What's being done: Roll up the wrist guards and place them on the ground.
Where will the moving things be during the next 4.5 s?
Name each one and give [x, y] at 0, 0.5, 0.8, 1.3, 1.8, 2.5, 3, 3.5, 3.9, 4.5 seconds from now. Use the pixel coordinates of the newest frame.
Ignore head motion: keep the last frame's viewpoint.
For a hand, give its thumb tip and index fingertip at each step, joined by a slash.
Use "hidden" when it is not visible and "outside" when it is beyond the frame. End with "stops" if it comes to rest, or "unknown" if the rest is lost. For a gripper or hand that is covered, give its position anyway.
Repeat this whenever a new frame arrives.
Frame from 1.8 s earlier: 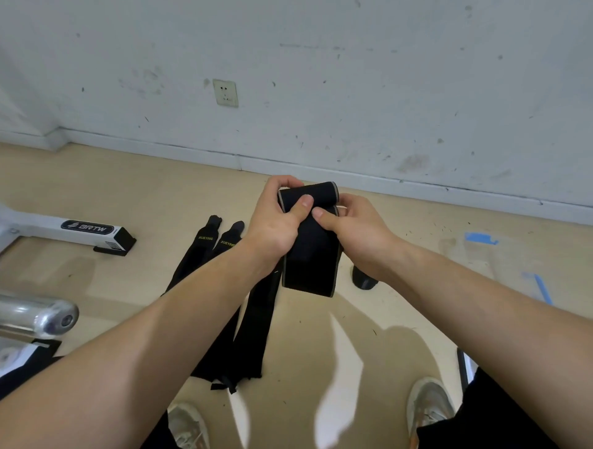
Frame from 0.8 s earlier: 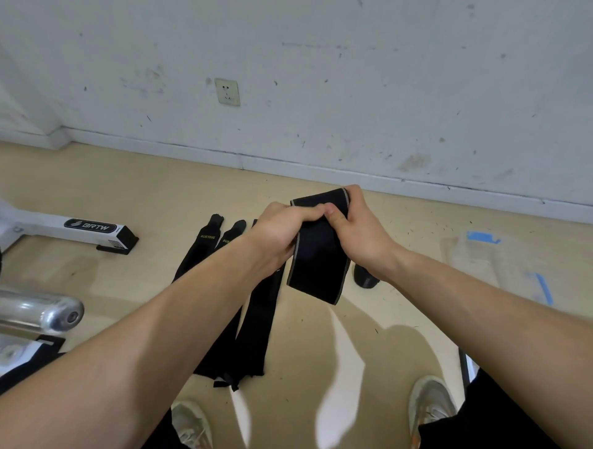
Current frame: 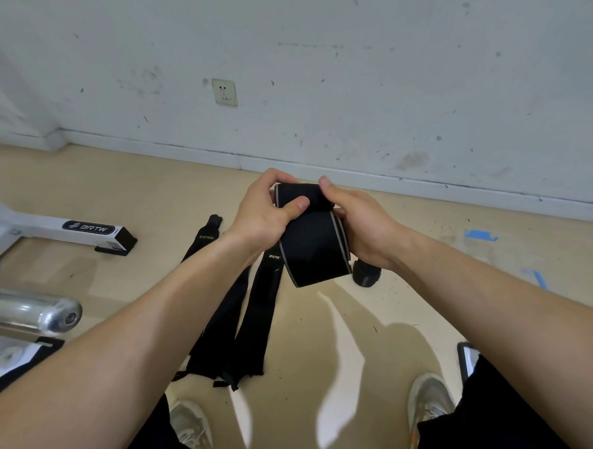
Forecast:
black wrist wrap with gray edging: [310, 233] [318, 236] [319, 234] [304, 217] [272, 208] [270, 208] [298, 210] [303, 232] [312, 229] [312, 241]
left hand: [304, 199]/[298, 185] [320, 208]/[317, 215] [319, 210]/[321, 212] [296, 177]/[302, 194] [237, 166]/[246, 176] [228, 161]/[216, 170] [281, 175]/[267, 167] [295, 184]/[281, 175] [308, 190]/[296, 178] [318, 203]/[307, 190]
right hand: [317, 183]/[301, 200] [325, 189]/[320, 197] [324, 191]/[327, 187] [320, 188]/[321, 191] [296, 234]/[289, 230] [298, 245]/[314, 240] [310, 250]/[305, 225] [296, 217]/[309, 200] [310, 184]/[313, 194] [322, 182]/[316, 200]

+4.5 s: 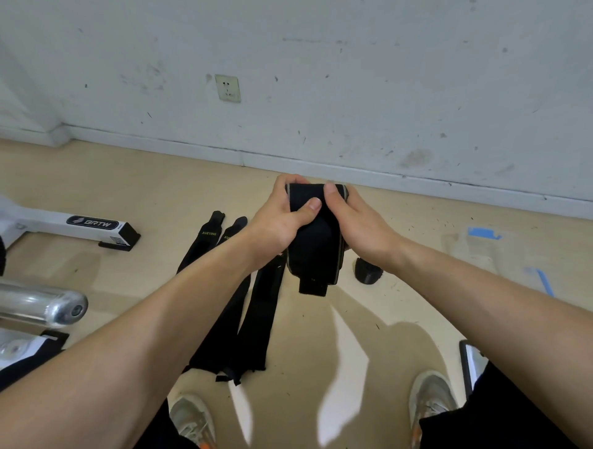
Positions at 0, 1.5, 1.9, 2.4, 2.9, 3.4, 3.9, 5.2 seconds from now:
black wrist wrap with gray edging: [316, 236] [310, 229] [320, 235] [319, 235] [316, 237] [313, 235] [318, 242] [288, 204]
left hand: [322, 198]/[311, 185] [310, 197]/[300, 182] [319, 214]/[312, 191] [322, 221]/[318, 219] [312, 195]/[315, 210] [311, 203]/[297, 193] [320, 225]/[309, 203] [277, 181]/[278, 193]
right hand: [327, 178]/[320, 196] [312, 213]/[306, 206] [321, 186]/[302, 206] [311, 188]/[316, 200] [312, 209]/[321, 203] [309, 223]/[313, 214] [316, 203]/[317, 214] [305, 224]/[312, 230]

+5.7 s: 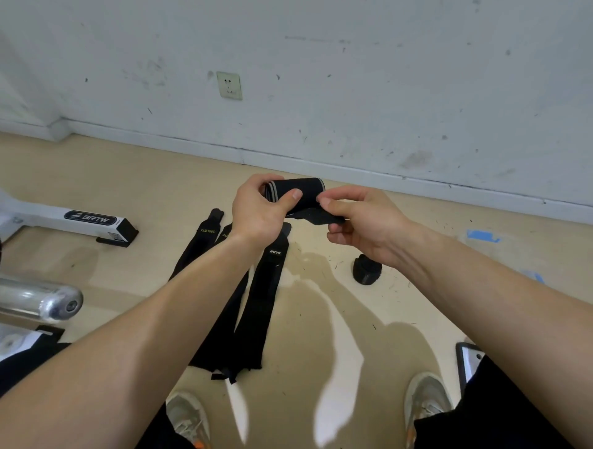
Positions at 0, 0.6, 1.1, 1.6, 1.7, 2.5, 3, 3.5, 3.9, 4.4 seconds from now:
black wrist wrap with gray edging: [299, 196] [298, 212] [320, 213] [327, 219] [328, 223] [328, 231] [336, 232] [315, 217] [316, 227] [310, 253]
left hand: [300, 188]/[285, 177] [294, 208]/[290, 198] [307, 207]/[316, 204] [314, 208]/[320, 205] [316, 212]/[311, 204] [323, 226]/[325, 198] [344, 240]/[341, 209] [316, 212]/[310, 201] [315, 205]/[311, 213] [301, 240]/[307, 247]
right hand: [320, 204]/[319, 202] [321, 219]/[308, 199] [325, 189]/[328, 191] [331, 191]/[336, 198] [330, 199]/[337, 206] [330, 215]/[333, 220] [336, 217]/[323, 216] [322, 201]/[315, 206] [323, 199]/[309, 222] [314, 245]/[308, 254]

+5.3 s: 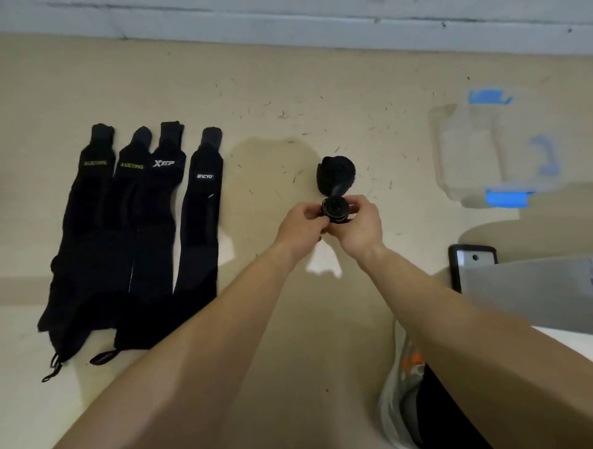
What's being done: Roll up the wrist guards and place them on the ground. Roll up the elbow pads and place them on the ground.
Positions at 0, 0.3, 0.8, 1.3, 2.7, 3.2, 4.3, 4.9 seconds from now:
black wrist wrap with gray edging: [335, 209] [345, 202] [341, 206] stops
black wrist wrap with small white logo: [200, 227] [200, 227] [200, 227] [200, 227] [225, 233] [228, 211] [246, 131] [244, 126]
left hand: [325, 220]/[323, 212] [334, 213]/[335, 203] [310, 230]/[308, 223] [183, 290]/[182, 281] [216, 282]/[221, 270] [154, 208]/[161, 185] unknown
right hand: [323, 225]/[339, 205] [337, 214]/[347, 197] [332, 246]/[351, 230] [232, 278]/[240, 262] [235, 261]/[234, 248] [202, 182]/[191, 184] outside unknown

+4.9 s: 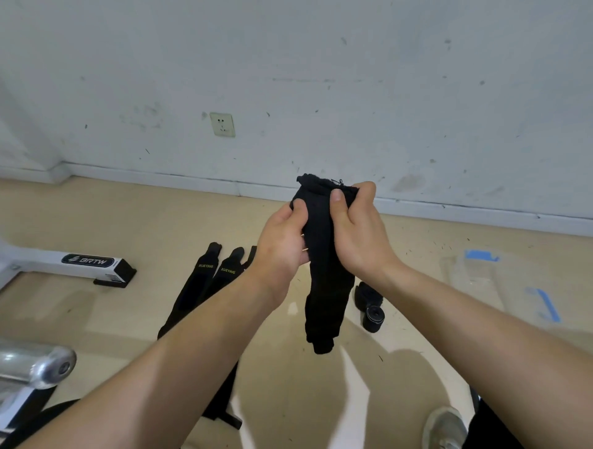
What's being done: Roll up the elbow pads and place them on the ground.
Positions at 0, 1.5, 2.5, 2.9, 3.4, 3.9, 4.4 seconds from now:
black wrist wrap with small white logo: [325, 261] [314, 299] [337, 300] [341, 295] [327, 295] [320, 295] [327, 299]
left hand: [303, 198]/[326, 205] [305, 218]/[318, 220] [321, 239]/[329, 230] [319, 248]/[335, 247] [319, 244]/[310, 222] [316, 235]/[314, 218] [315, 229]/[320, 225]
right hand: [338, 186]/[345, 198] [326, 218]/[326, 220] [332, 230]/[338, 219] [331, 251]/[329, 238] [322, 236]/[316, 217] [323, 235]/[320, 220] [326, 241]/[322, 229]

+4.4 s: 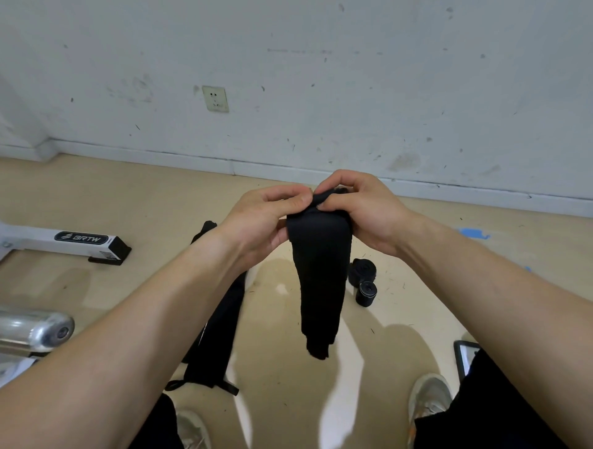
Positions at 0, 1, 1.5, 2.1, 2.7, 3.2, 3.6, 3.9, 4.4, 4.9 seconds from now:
black wrist wrap with small white logo: [321, 268] [308, 269] [315, 259] [298, 273] [317, 257] [307, 268] [314, 253] [303, 266] [313, 252] [303, 263]
left hand: [310, 197]/[314, 194] [308, 202]/[304, 195] [309, 207]/[309, 201] [310, 200]/[308, 197] [306, 204]/[310, 205] [305, 210]/[304, 195] [307, 208]/[312, 206] [311, 193]/[313, 201] [304, 204]/[301, 198] [305, 202]/[298, 195]
right hand: [320, 210]/[317, 197] [316, 210]/[315, 196] [311, 206]/[314, 197] [314, 202]/[315, 196] [313, 202]/[312, 194] [313, 197]/[313, 194] [314, 202]/[317, 193] [309, 211]/[315, 198] [314, 202]/[310, 191] [313, 207]/[306, 191]

